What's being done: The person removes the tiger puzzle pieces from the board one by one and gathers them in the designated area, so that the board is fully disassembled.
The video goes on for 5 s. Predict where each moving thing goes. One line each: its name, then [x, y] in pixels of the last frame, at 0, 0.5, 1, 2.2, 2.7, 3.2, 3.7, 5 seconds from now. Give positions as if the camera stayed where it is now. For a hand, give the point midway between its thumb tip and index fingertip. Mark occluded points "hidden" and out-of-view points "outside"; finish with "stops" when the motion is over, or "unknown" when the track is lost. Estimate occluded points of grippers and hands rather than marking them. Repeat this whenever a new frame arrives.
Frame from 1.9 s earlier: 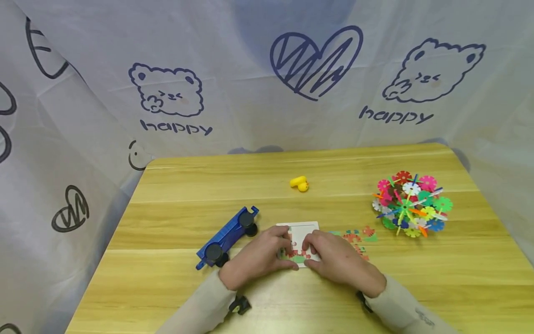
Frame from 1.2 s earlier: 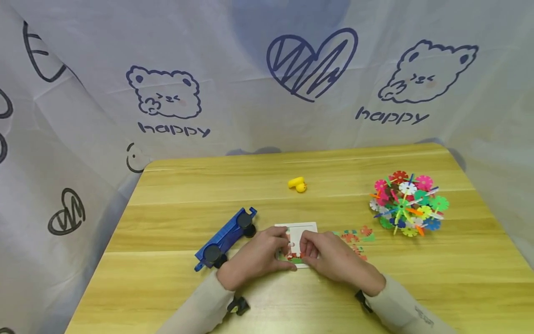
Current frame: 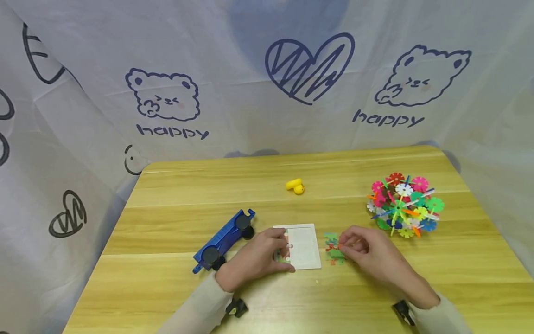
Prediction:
green and orange puzzle piece: [335, 251] [351, 254] [362, 255] [373, 256] stops
right hand: [334, 244] [348, 246] [358, 247] [371, 247] [368, 248] [334, 238] [289, 227] [280, 229]

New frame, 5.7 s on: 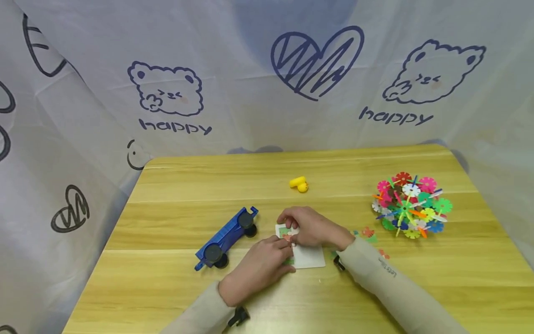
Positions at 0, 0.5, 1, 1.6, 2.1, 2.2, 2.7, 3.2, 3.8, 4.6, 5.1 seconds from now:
green corner puzzle piece with orange tip: [285, 233] [286, 231] [297, 223] [329, 248] [342, 276] stops
left hand: [290, 260] [290, 260] [290, 260] [289, 261] [289, 261] [289, 260] [289, 260] [289, 260] [291, 248] stops
right hand: [283, 228] [281, 227] [292, 220] [323, 242] [333, 262] [333, 264] [333, 256] [328, 251] [308, 250] [289, 245] [288, 245]

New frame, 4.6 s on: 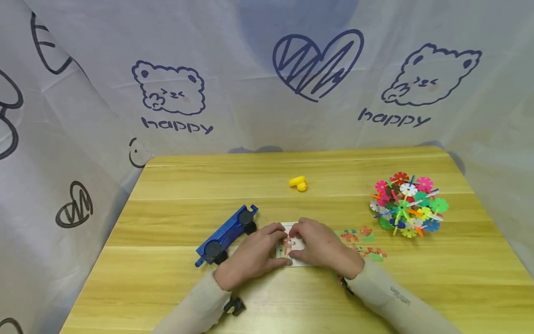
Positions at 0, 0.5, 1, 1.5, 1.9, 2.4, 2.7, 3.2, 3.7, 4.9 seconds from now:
orange and white puzzle piece: [286, 244] [287, 243] [292, 240] [322, 237] [339, 248] [350, 257] [356, 261] [362, 273] [366, 273] hidden
right hand: [288, 243] [288, 243] [294, 234] [321, 232] [338, 240] [346, 250] [352, 255] [358, 263] [360, 258] [300, 255]

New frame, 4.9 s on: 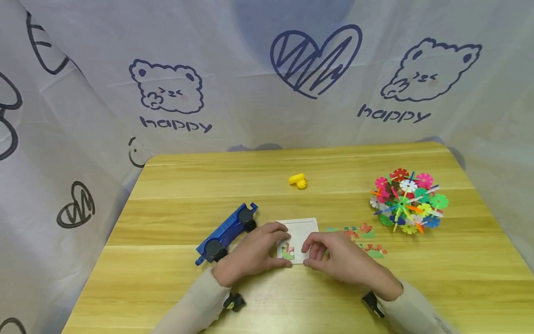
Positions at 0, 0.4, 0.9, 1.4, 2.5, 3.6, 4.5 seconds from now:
green and white corner puzzle piece: [288, 252] [288, 252] [287, 253] [288, 252] [329, 244] [372, 262] [382, 271]
right hand: [300, 253] [291, 249] [289, 252] [286, 252] [320, 236] [363, 252] [376, 258]

